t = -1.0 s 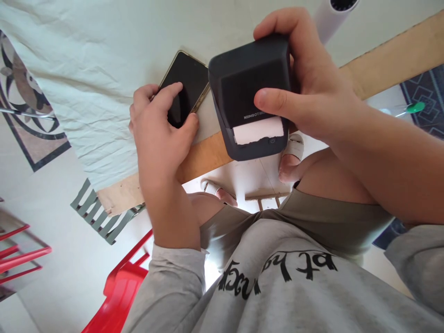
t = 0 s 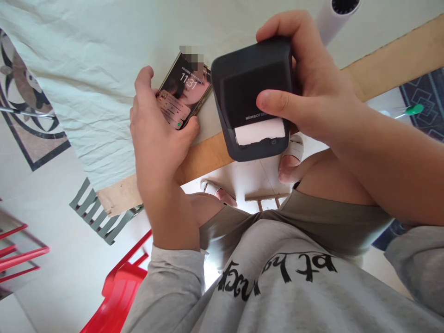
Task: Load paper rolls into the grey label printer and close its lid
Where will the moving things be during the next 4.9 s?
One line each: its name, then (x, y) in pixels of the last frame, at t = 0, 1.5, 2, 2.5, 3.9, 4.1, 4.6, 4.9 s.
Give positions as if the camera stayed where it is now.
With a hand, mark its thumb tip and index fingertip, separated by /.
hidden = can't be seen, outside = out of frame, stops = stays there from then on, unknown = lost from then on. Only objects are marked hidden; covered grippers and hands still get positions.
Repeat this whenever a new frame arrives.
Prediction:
smartphone in clear case: (182, 93) hidden (174, 91) (164, 98) stops
right hand: (253, 103)/(249, 44) (250, 110)/(247, 44) (251, 108)/(248, 45) (264, 106)/(258, 36) (258, 71)/(252, 52) (287, 31)/(250, 33) (261, 110)/(245, 86) (267, 119)/(241, 82)

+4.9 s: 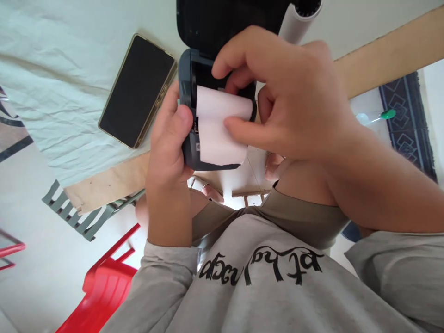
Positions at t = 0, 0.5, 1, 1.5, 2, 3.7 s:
grey label printer: (216, 109) (199, 103) (199, 103) (200, 105) (200, 105) (197, 109)
white paper roll with narrow core: (223, 109) (275, 61) (257, 69) (254, 71) stops
white paper roll with wide black core: (298, 21) (298, 21) (298, 21) (297, 26) (296, 24) (216, 101)
left hand: (168, 95)/(197, 77) (135, 86)/(180, 79) (132, 79)/(183, 82) (133, 84)/(182, 80) (143, 86)/(182, 80) (122, 111)/(180, 88)
right hand: (233, 122)/(207, 82) (236, 93)/(267, 74) (254, 102)/(244, 50) (285, 56)/outside (291, 48)/outside (219, 108)/(171, 56)

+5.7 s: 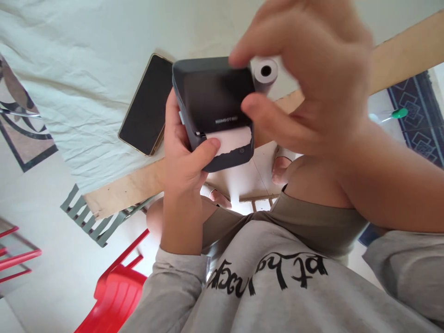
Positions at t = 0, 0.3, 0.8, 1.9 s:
left hand: (212, 142)/(183, 82) (197, 140)/(188, 88) (199, 142)/(192, 92) (192, 105)/(212, 89)

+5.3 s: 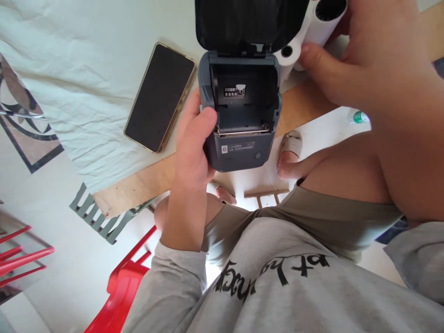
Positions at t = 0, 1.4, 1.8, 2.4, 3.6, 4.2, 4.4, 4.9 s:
smartphone in clear case: (160, 97) (160, 97) (160, 97) (160, 97) (160, 97) (160, 97) (160, 97) (165, 87)
white paper roll with narrow core: (287, 58) hidden (264, 84) (259, 81) hidden hidden hidden hidden
white paper roll with wide black core: (319, 30) hidden hidden hidden (334, 25) stops
left hand: (212, 107)/(230, 86) (199, 82)/(231, 96) (186, 93)/(230, 91) (209, 100)/(230, 98) (230, 146)/(205, 68) (182, 75)/(194, 62) (171, 120)/(133, 62) (168, 133)/(132, 76)

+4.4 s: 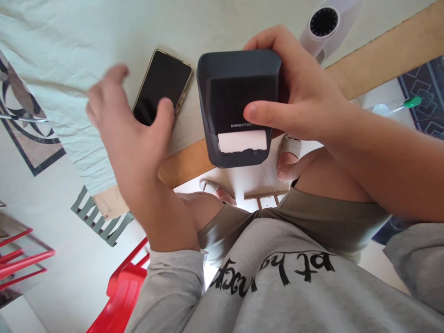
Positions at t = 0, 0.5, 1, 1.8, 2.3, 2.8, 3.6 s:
grey label printer: (239, 107) (239, 108) (247, 99) (242, 105) (246, 101) (248, 105) (224, 98)
white paper roll with narrow core: hidden hidden hidden hidden (251, 117) (252, 104) (312, 53)
left hand: (169, 123)/(133, 69) (167, 135)/(132, 82) (206, 75)/(228, 60) (194, 82)/(218, 83) (209, 74)/(234, 85) (195, 85)/(232, 85) (173, 58)/(230, 78)
right hand: (236, 115)/(237, 67) (233, 116)/(235, 68) (250, 115)/(240, 47) (241, 120)/(229, 56) unknown

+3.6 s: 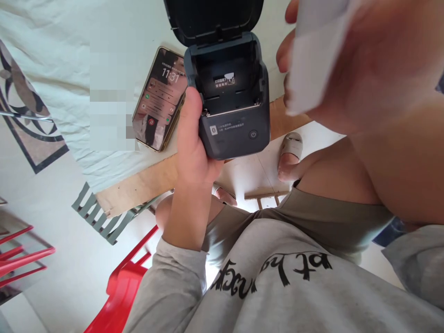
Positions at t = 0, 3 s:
white paper roll with narrow core: (316, 54) (276, 69)
left hand: (180, 57)/(235, 78) (169, 67)/(230, 43)
right hand: (291, 33)/(264, 50) (334, 61)/(342, 45)

